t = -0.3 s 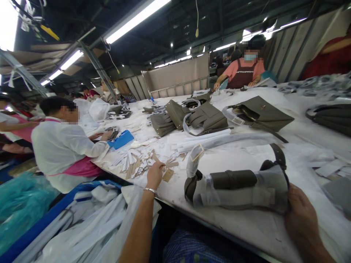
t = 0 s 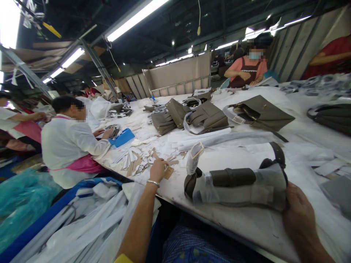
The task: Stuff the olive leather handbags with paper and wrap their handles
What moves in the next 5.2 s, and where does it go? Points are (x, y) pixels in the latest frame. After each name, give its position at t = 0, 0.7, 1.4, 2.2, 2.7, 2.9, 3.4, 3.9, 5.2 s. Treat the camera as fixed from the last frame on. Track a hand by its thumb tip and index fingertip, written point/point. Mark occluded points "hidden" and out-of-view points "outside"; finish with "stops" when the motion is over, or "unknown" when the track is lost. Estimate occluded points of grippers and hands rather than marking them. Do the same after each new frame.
olive handbag wrapped in white sheet: (236, 186) (235, 184) (231, 182) (226, 167) (226, 167) (226, 167) (226, 167) (226, 167) (215, 175)
brown and white hang tag: (168, 172) (170, 152) (173, 151) (189, 151) (198, 155) (199, 187) (199, 172) (220, 175) (203, 149)
left hand: (165, 166)/(168, 166) (171, 139)/(170, 139) (172, 116)/(174, 116) (184, 134)/(189, 126) (195, 138)/(189, 149) (198, 132)/(196, 143) (200, 121)/(200, 127) (200, 129)/(203, 136) (187, 152)/(185, 154)
right hand: (287, 186)/(278, 181) (291, 182)/(291, 172) (193, 159)/(188, 140) (215, 157)/(212, 153) (230, 161)/(223, 152) (230, 167)/(224, 156) (215, 181)/(209, 171) (217, 157)/(209, 157) (199, 154)/(197, 149)

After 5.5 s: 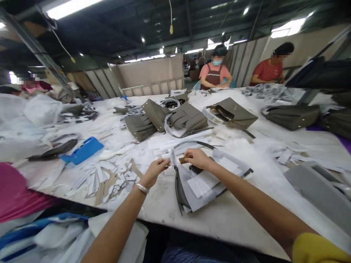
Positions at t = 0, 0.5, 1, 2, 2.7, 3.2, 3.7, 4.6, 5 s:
olive handbag wrapped in white sheet: (207, 180) (212, 179) (212, 179) (216, 178) (220, 173) stops
brown and white hang tag: (183, 160) (175, 160) (174, 163) (194, 187) (180, 177) (180, 177) (180, 177) (180, 177) hidden
coiled strap in white wrapping: hidden hidden hidden hidden hidden hidden (128, 135) (161, 143) (187, 149)
left hand: (170, 160)/(171, 164) (167, 157)/(171, 157) (172, 157)/(173, 155) (184, 174)/(189, 168) (129, 137)/(127, 137) (133, 131)/(131, 129) (129, 133)/(127, 134) (159, 137)/(158, 134) (173, 139)/(178, 143)
right hand: (186, 160)/(185, 159) (172, 159)/(170, 151) (171, 161)/(169, 147) (174, 155)/(172, 155) (175, 155)/(173, 156) unknown

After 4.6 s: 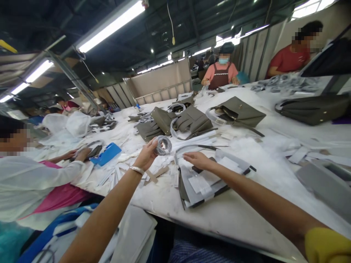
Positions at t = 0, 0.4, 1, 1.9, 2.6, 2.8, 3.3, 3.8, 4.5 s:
olive handbag wrapped in white sheet: (211, 179) (211, 179) (208, 181) (252, 241) (243, 239) (241, 240) (241, 240) (233, 228) (233, 234)
brown and white hang tag: (186, 175) hidden hidden (216, 254) (215, 250) (214, 246) (217, 248) (211, 240) (206, 236)
coiled strap in white wrapping: (163, 145) (186, 150) (213, 157) (251, 187) (244, 191) (242, 188) (242, 190) (243, 182) (230, 191)
left hand: (160, 140)/(161, 138) (173, 142)/(179, 145) (184, 147)/(182, 146) (256, 173)/(242, 162) (295, 190)/(274, 164) (293, 183)/(268, 163) (294, 178)/(265, 162) (304, 176)/(285, 146) (242, 182)/(221, 188)
right hand: (182, 157)/(181, 158) (193, 154)/(188, 152) (223, 157)/(219, 157) (284, 188)/(249, 180) (254, 193)/(247, 187) (258, 189)/(251, 186) (266, 200)/(254, 192) (279, 196)/(258, 191) (262, 193)/(247, 191)

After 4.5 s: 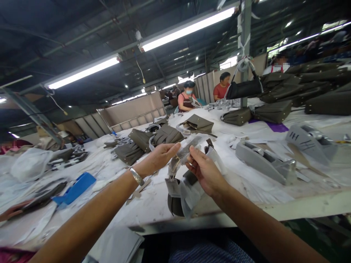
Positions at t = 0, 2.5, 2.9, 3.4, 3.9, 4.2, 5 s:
olive handbag wrapped in white sheet: (192, 186) (186, 174) (183, 177) (182, 185) (178, 187) (176, 188) (179, 192)
brown and white hang tag: (173, 187) (164, 181) (164, 186) (166, 191) (170, 195) (167, 193) hidden
coiled strap in white wrapping: (181, 155) (176, 153) (175, 154) (177, 154) (183, 150) (183, 148) (188, 151)
brown and white cardboard strip: hidden (270, 137) (196, 166) (185, 164) (177, 157) stops
left hand: (182, 145)/(179, 158) (169, 148)/(170, 150) (171, 149)/(173, 154) (175, 154)/(177, 153) (177, 156)/(168, 141) (177, 155)/(164, 140) (176, 160)/(179, 152)
right hand: (191, 148)/(190, 154) (278, 144)/(277, 144) (200, 168)/(200, 177) (183, 158)/(178, 157) (180, 154)/(178, 158) (184, 155)/(182, 160) (181, 160)/(184, 164)

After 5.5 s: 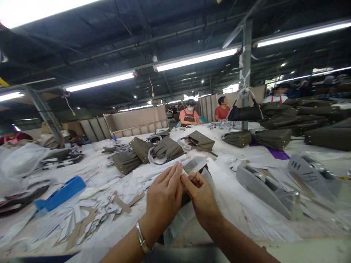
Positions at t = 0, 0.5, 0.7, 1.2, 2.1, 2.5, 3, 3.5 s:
olive handbag wrapped in white sheet: (184, 212) (186, 203) (185, 203) (186, 198) (184, 196) (180, 203) (178, 199) (172, 199)
brown and white hang tag: hidden (175, 215) (173, 216) (168, 208) hidden hidden hidden hidden
coiled strap in white wrapping: (192, 168) (186, 167) (185, 170) (176, 167) (182, 172) (182, 175) (179, 173) (176, 175)
brown and white cardboard strip: (184, 173) (181, 171) (181, 173) (175, 169) (179, 174) (185, 177) (180, 174) (178, 169)
left hand: (179, 180)/(184, 165) (181, 174)/(177, 164) (181, 172)/(175, 165) (176, 169)/(170, 164) (179, 175)/(176, 169) (183, 180)/(181, 173) (180, 173)/(176, 166) (173, 170)/(176, 164)
right hand: (183, 175)/(186, 180) (185, 173)/(187, 179) (191, 179)/(189, 178) (281, 177)/(283, 188) (228, 191)/(225, 198) (189, 177)/(197, 157) (198, 184)/(200, 164) (186, 170)/(176, 169)

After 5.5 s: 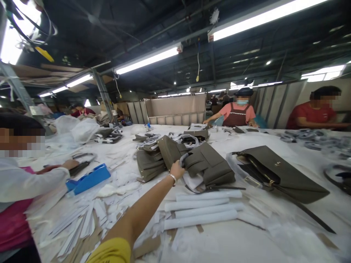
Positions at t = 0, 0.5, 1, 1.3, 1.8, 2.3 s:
olive handbag with open flap: (210, 167) (224, 179) hidden hidden outside outside
left hand: (185, 160)/(183, 159) (238, 98)/(233, 93) unknown

